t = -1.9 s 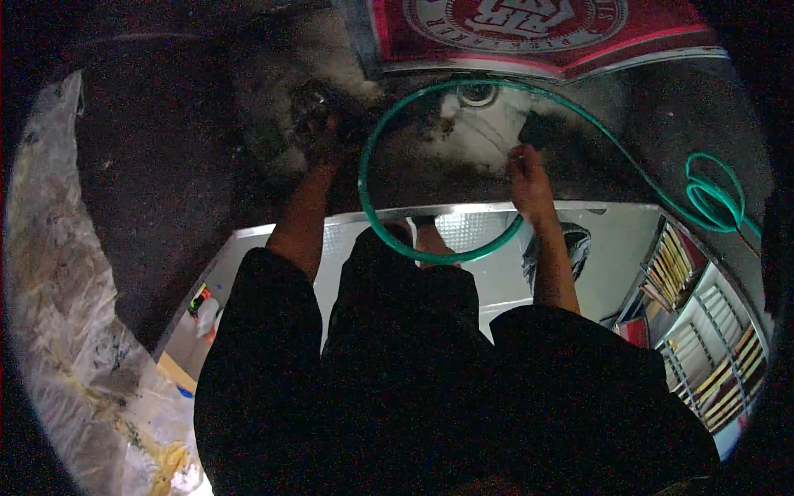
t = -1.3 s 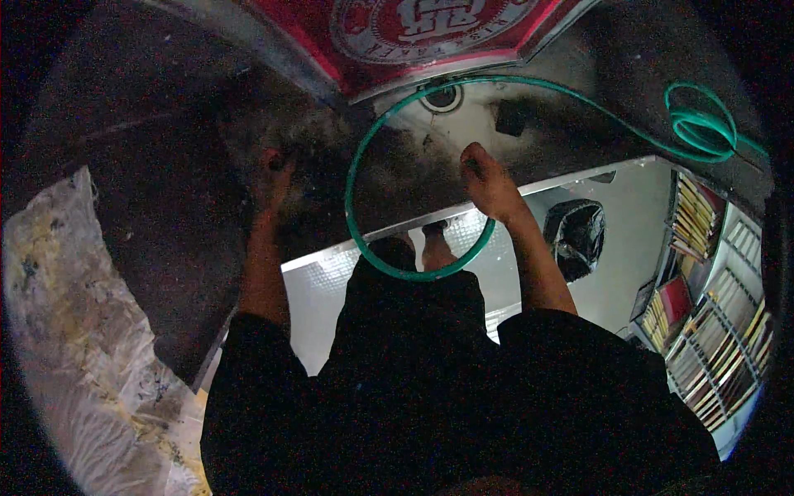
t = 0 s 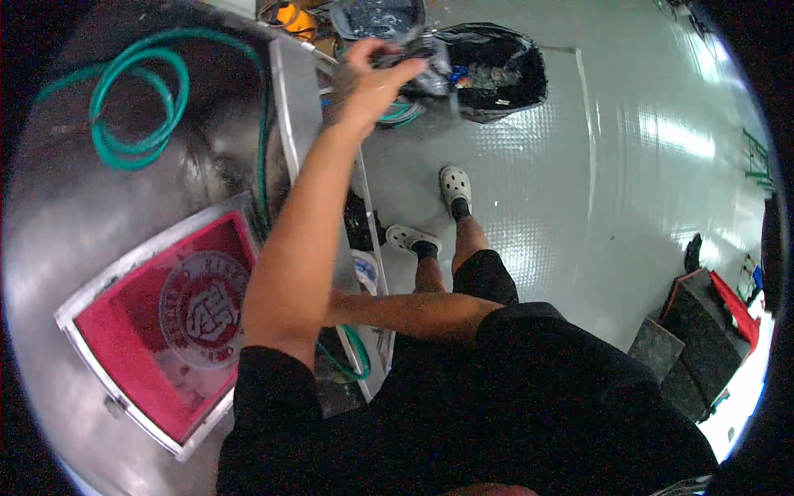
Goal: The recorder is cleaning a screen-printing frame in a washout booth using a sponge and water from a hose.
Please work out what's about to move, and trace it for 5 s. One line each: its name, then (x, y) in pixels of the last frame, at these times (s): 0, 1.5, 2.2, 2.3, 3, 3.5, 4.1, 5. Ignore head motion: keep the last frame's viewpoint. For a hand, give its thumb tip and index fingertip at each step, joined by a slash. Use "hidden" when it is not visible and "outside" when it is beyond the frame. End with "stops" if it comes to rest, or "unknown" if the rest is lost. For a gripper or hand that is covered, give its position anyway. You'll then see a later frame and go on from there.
green water hose: (263, 161) (247, 273) (260, 295) (261, 294) (266, 293) (259, 268) (246, 283) (177, 345)
dark green scouring sponge: (301, 196) (301, 196) (301, 196) (301, 196) (301, 196) (301, 196) (295, 264) (80, 312)
left hand: (419, 66)/(391, 54) (289, 263)/(293, 260) (300, 291)/(304, 292) (300, 292)/(304, 293) (307, 300)/(311, 297) (325, 305)/(317, 299) (299, 300)/(301, 295) (104, 352)/(92, 363)
right hand: (308, 306)/(303, 300) (303, 295)/(304, 292) (308, 310)/(308, 307) (308, 308)/(309, 305) (311, 304)/(311, 305) (314, 251)/(315, 249) (309, 261)/(305, 256) (83, 289)/(73, 307)

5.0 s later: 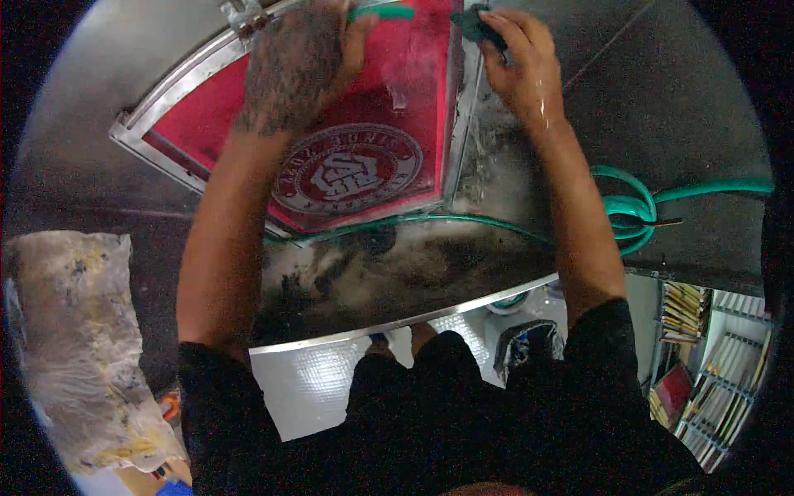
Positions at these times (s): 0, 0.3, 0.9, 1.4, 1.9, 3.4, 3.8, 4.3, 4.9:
green water hose: (403, 219) (388, 221) (386, 213) (384, 206) (398, 201) (425, 184) (419, 191) (410, 197) (445, 217)
dark green scouring sponge: (478, 27) (452, 94) (453, 133) (452, 107) (458, 113) (447, 198) (462, 99) (451, 137) (396, 227)
left hand: (380, 25)/outside (418, 15)/outside (421, 6)/outside (420, 17)/outside (420, 13)/outside (419, 16)/outside (393, 19)/outside (402, 15)/outside (378, 252)/(370, 231)
right hand: (491, 43)/(487, 16) (472, 105)/(467, 92) (460, 145)/(461, 135) (458, 113)/(463, 106) (461, 125)/(462, 112) (444, 201)/(448, 196) (434, 124)/(441, 114) (437, 152)/(445, 144) (391, 228)/(396, 202)

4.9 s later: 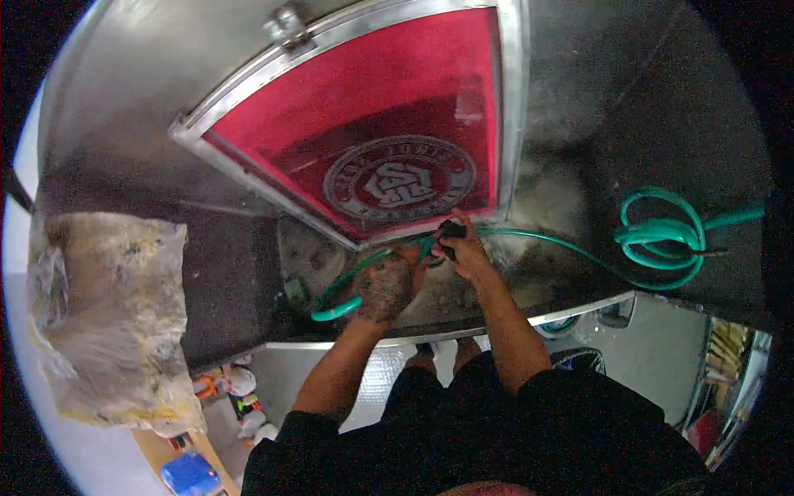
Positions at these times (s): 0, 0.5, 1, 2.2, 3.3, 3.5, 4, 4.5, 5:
green water hose: (496, 231) (377, 259) (424, 244) (421, 229) (405, 228) (390, 229) (385, 225) (382, 221) (338, 250)
dark green scouring sponge: (449, 237) (437, 251) (447, 180) (496, 103) (516, 106) (506, 41) (504, 41) (498, 203) (451, 171)
left hand: (427, 260)/(422, 238) (423, 294)/(417, 276) (379, 207)/(367, 198) (393, 35)/outside (400, 29)/outside (378, 31)/outside unknown
right hand: (445, 238)/(452, 213) (430, 246)/(431, 248) (451, 166)/(446, 162) (490, 106)/(498, 99) (527, 122)/(522, 112) (513, 66)/(507, 52) (510, 54)/(492, 30) (501, 208)/(501, 202) (447, 172)/(445, 159)

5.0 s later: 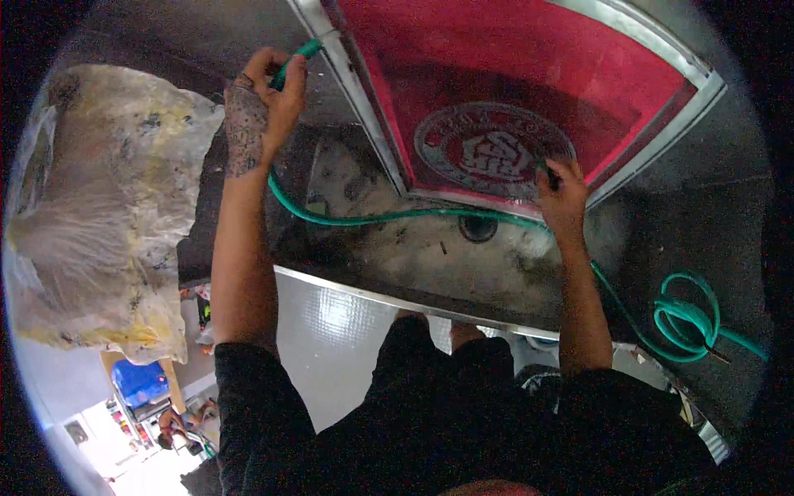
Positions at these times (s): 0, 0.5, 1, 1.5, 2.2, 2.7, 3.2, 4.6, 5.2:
green water hose: (434, 212) (326, 189) (319, 189) (352, 197) (373, 193) (379, 194) (362, 186) (421, 200) (449, 201)
dark green scouring sponge: (550, 174) (342, 48) (349, 62) (358, 90) (379, 37) (381, 25) (411, 31) (458, 204) (392, 178)
left hand: (308, 55)/(289, 61) (291, 20)/outside (294, 18)/outside (314, 40)/(308, 15) (332, 24)/outside (328, 43)/(305, 8) (311, 41)/(285, 10) (371, 178)/(365, 161) (373, 167)/(360, 153)
right hand: (545, 172)/(549, 160) (341, 52)/(350, 42) (357, 51)/(365, 45) (359, 82)/(370, 80) (384, 61)/(371, 39) (394, 42)/(384, 23) (409, 40)/(412, 33) (458, 207)/(473, 201) (386, 180)/(394, 174)

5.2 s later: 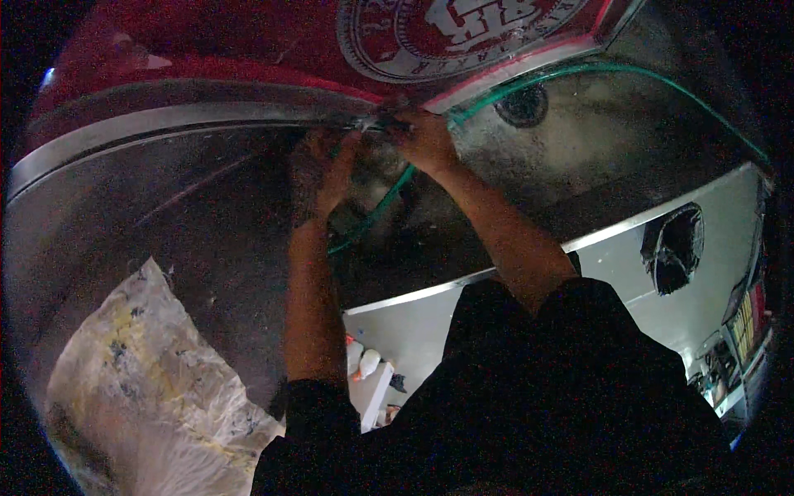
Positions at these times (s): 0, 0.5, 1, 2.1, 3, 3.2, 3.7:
green water hose: (484, 102) (491, 101) (501, 98) (491, 109) (581, 88) (584, 93) (598, 118)
dark green scouring sponge: (395, 123) (391, 115) (415, 114) (520, 107) (574, 106) (573, 106) (591, 66)
left hand: (360, 136)/(333, 130) (358, 127)/(334, 126) (374, 125)/(349, 121) (489, 207)/(467, 184) (612, 189)/(599, 158) (623, 182)/(610, 151) (638, 172)/(617, 143)
right hand: (390, 132)/(393, 117) (398, 132)/(394, 117) (410, 118)/(414, 106) (553, 100)/(541, 94) (579, 96)/(567, 91) (572, 84)/(561, 86) (587, 66)/(572, 60)

